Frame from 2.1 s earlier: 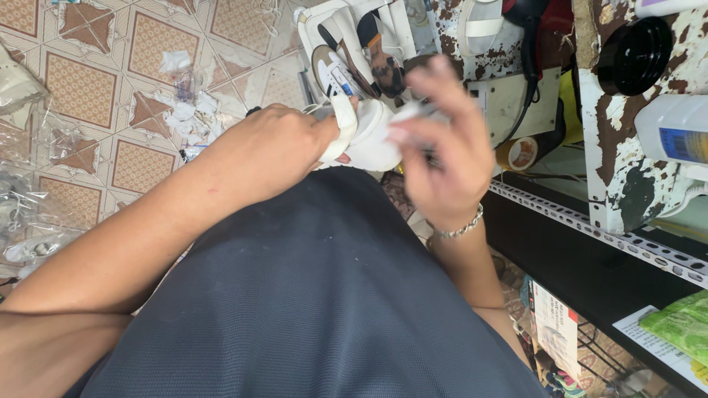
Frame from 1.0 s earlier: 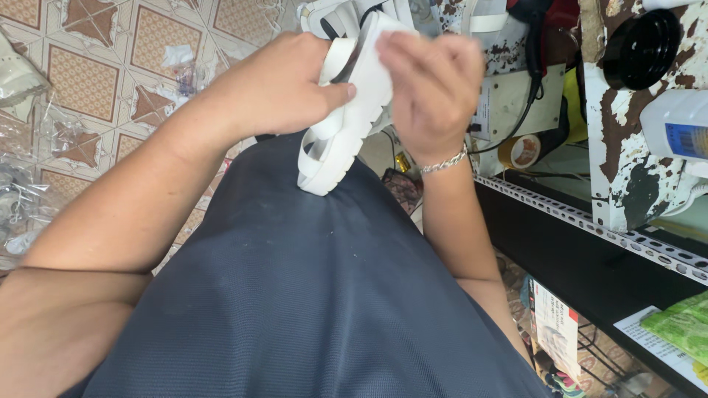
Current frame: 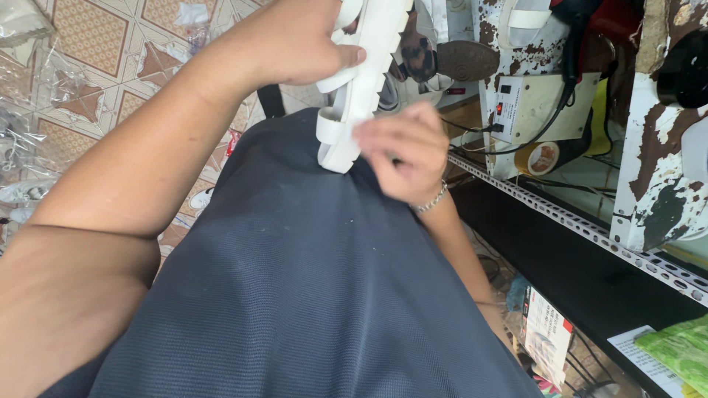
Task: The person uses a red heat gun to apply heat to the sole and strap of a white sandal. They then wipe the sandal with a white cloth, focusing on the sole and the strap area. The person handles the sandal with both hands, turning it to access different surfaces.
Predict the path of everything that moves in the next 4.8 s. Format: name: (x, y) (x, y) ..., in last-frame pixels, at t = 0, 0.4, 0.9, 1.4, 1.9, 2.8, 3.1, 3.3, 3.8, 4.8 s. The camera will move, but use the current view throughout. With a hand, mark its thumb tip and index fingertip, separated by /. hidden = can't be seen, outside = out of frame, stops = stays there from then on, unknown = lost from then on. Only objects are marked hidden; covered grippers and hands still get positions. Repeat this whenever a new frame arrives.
white platform sandal: (363, 69) (353, 70) (338, 83) (338, 85) (356, 128) (381, 67) (374, 70) (375, 67) (370, 71) (358, 75)
small white cloth: hidden hidden hidden hidden (444, 108) (483, 87) (443, 139) (435, 142) (426, 145) (399, 146)
left hand: (360, 56)/(360, 22) (351, 50)/(340, 39) (348, 77)/(322, 59) (346, 79)/(318, 67) (374, 109)/(349, 92) (391, 139)/(404, 60) (402, 143)/(403, 64) (404, 143)/(405, 60) (397, 141)/(400, 59) (379, 135)/(380, 51)
right hand: (359, 142)/(357, 139) (360, 157)/(358, 154) (366, 145)/(361, 145) (365, 149)/(363, 149) (463, 112)/(472, 92) (495, 94)/(531, 59) (433, 139)/(446, 134) (429, 127)/(442, 127) (421, 130)/(430, 135) (401, 132)/(405, 142)

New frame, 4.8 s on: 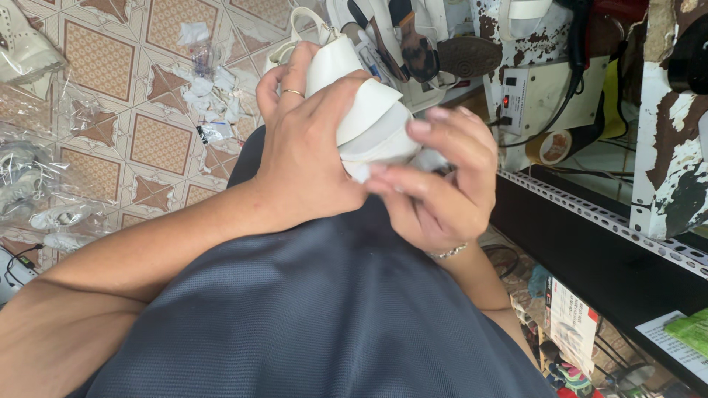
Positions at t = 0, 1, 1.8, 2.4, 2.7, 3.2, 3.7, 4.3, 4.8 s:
white platform sandal: (348, 102) (343, 113) (335, 113) (391, 157) (392, 144) (403, 139) (396, 139) (397, 135) (369, 121)
small white cloth: (393, 169) (410, 158) (385, 162) (581, 65) (537, 88) (522, 115) (500, 115) (541, 94) (460, 98)
left hand: (374, 156)/(368, 78) (376, 150)/(356, 86) (377, 156)/(354, 103) (401, 228)/(456, 75) (388, 185)/(449, 73) (392, 182)/(455, 66) (389, 181)/(447, 70) (390, 179)/(439, 63) (378, 68)/(390, 39)
right hand: (393, 155)/(398, 166) (383, 154)/(395, 151) (401, 149)/(403, 153) (605, 69)/(591, 60) (549, 82)/(559, 71) (503, 97)/(516, 92) (485, 102)/(495, 97) (528, 78)/(549, 74) (462, 103)/(473, 97)

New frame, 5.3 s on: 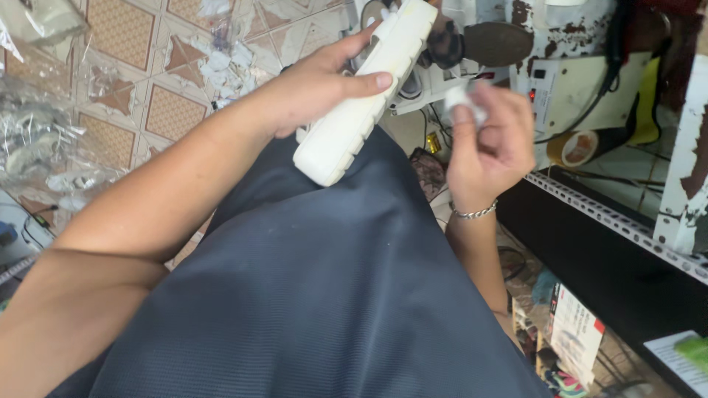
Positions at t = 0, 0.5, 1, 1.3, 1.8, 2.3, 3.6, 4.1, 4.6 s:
white platform sandal: (363, 94) (351, 110) (361, 100) (422, 99) (411, 119) (433, 130) (458, 162) (398, 112) (377, 77)
small white cloth: (462, 102) (440, 101) (418, 100) (435, 101) (471, 104) (522, 107) (535, 120) (526, 129) (466, 136)
left hand: (387, 81)/(378, 26) (384, 79)/(359, 68) (393, 85)/(345, 25) (434, 147)/(402, 24) outside (444, 26)/(496, 6) (485, 88)/(525, 64) outside outside/(418, 17)
right hand: (458, 107)/(475, 90) (341, 159)/(338, 148) (436, 98)/(442, 89) (438, 107)/(422, 76) (432, 98)/(384, 81) (527, 101)/(557, 93) (487, 111)/(515, 116) (543, 123)/(551, 119) (470, 136)/(490, 113)

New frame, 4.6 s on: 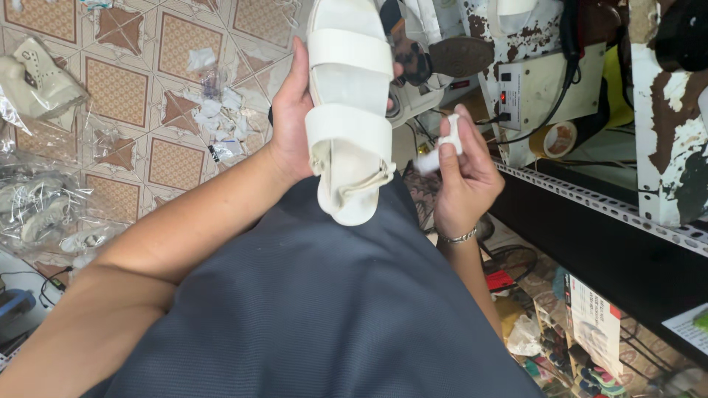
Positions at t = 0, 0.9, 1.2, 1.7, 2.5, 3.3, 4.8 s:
white platform sandal: (348, 105) (322, 119) (302, 125) (314, 116) (347, 116) (353, 116) (361, 107)
small white cloth: (444, 144) hidden hidden (353, 174) (348, 196) (382, 185) (395, 156)
left hand: (291, 38)/(376, 47) (277, 105)/(261, 73) (311, 209)/(299, 202) (310, 191)/(305, 194) (331, 195)/(331, 196) (337, 193)/(345, 195) (351, 211)/(370, 192)
right hand: (447, 143)/(462, 119) (352, 108)/(344, 83) (348, 110)/(345, 92) (347, 181)/(357, 179) (367, 192)/(422, 204) (385, 181)/(443, 196) (396, 157)/(445, 180)

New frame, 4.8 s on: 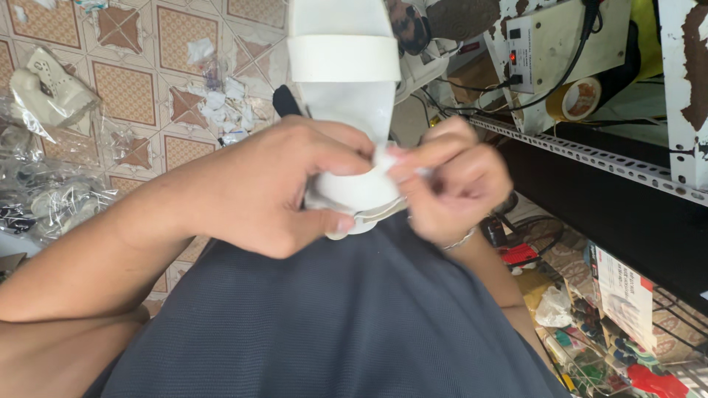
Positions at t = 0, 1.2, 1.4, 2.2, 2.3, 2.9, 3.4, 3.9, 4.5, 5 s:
white platform sandal: (348, 111) (318, 119) (319, 126) (317, 126) (315, 128) (311, 136) (312, 132) (301, 143) (322, 133) (333, 126)
small white cloth: (389, 160) (356, 185) (414, 161) (374, 175) (429, 137) (412, 142) (386, 118) (358, 119) (401, 141) (376, 175)
left hand: (340, 223)/(360, 203) (399, 61)/(432, 88) (395, 62)/(425, 72) (378, 82)/(393, 141) (364, 123)/(374, 155) (327, 183)/(337, 133) (316, 190)/(350, 134) (326, 193)/(311, 156) (323, 196)/(361, 141) (341, 199)/(390, 153)
right hand: (391, 161)/(444, 186) (352, 178)/(394, 210) (382, 149)/(428, 186) (377, 166)/(417, 197) (429, 133)/(465, 167) (410, 141)/(426, 125) (381, 119)/(383, 110) (353, 123)/(357, 117) (396, 147)/(408, 119) (365, 154)/(366, 152)

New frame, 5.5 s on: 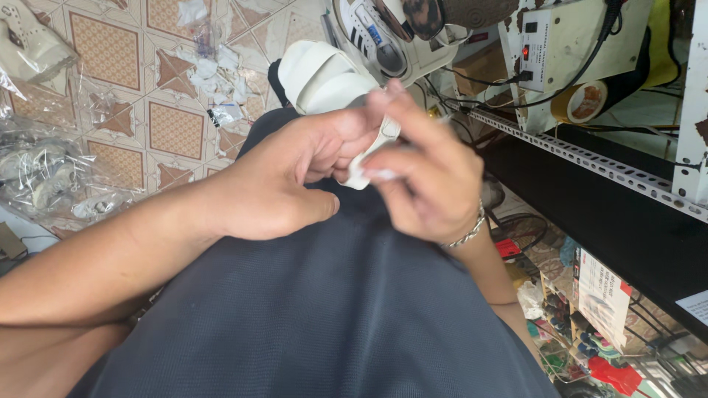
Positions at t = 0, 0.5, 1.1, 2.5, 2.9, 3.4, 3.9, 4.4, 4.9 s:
white platform sandal: (341, 111) (401, 110) (440, 150) (403, 110) (391, 105) (368, 115) (359, 117) (354, 124) (359, 139)
small white cloth: (378, 174) (532, 163) (569, 23) (423, 73) (434, 80) (421, 86) (411, 116) (419, 160) (420, 179)
left hand: (331, 209)/(394, 149) (378, 228)/(472, 89) (412, 161)/outside (383, 108)/outside (376, 104)/outside (359, 106)/(359, 37) (350, 124)/(333, 69) (363, 221)/(377, 197) (368, 234)/(380, 212)
right hand: (372, 168)/(373, 166) (524, 179)/(568, 158) (551, 34)/(575, 28) (388, 137)/(401, 134) (438, 108)/(448, 102) (442, 96)/(443, 87) (418, 123)/(422, 117) (410, 175)/(421, 165) (399, 189)/(402, 184)

